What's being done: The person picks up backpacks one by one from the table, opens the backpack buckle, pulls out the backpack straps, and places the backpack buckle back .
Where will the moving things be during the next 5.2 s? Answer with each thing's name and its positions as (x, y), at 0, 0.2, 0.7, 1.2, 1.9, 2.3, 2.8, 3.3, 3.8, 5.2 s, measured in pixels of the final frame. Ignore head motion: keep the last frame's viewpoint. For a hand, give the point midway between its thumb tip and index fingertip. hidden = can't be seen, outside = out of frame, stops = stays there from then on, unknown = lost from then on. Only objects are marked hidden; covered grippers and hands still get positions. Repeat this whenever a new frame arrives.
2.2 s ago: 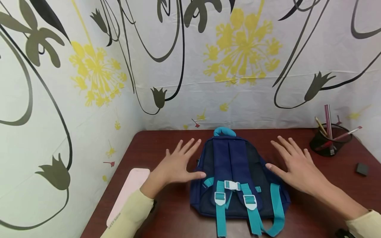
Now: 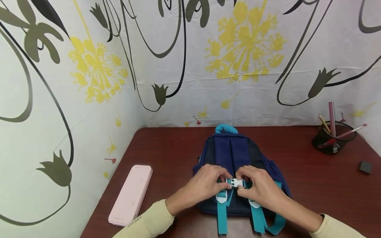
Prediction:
left hand: (236, 183) (235, 183) (235, 182) (231, 179) (229, 169) (230, 169) (231, 171) (234, 172) (231, 170) (235, 174)
right hand: (242, 184) (242, 184) (243, 184) (248, 177) (237, 175) (238, 174) (241, 173) (240, 175) (245, 174) (239, 173)

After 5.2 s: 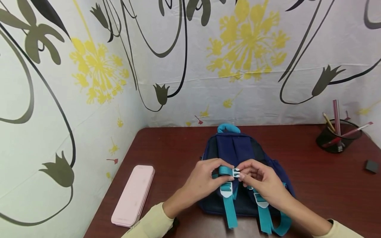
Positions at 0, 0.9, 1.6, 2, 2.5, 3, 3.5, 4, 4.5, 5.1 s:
right hand: (242, 173) (237, 174) (240, 171) (239, 171) (237, 175) (248, 174) (247, 169) (249, 167) (246, 166) (242, 172)

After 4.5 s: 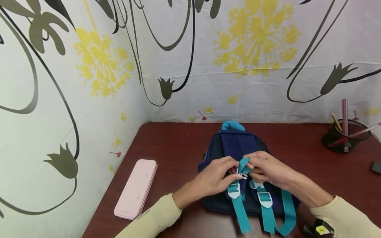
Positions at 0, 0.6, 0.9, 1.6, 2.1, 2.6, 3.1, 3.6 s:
left hand: (245, 174) (245, 171) (244, 168) (244, 165) (243, 163) (241, 160) stops
right hand: (252, 164) (248, 169) (252, 164) (256, 169) (249, 170) (243, 167) (243, 173) (240, 166)

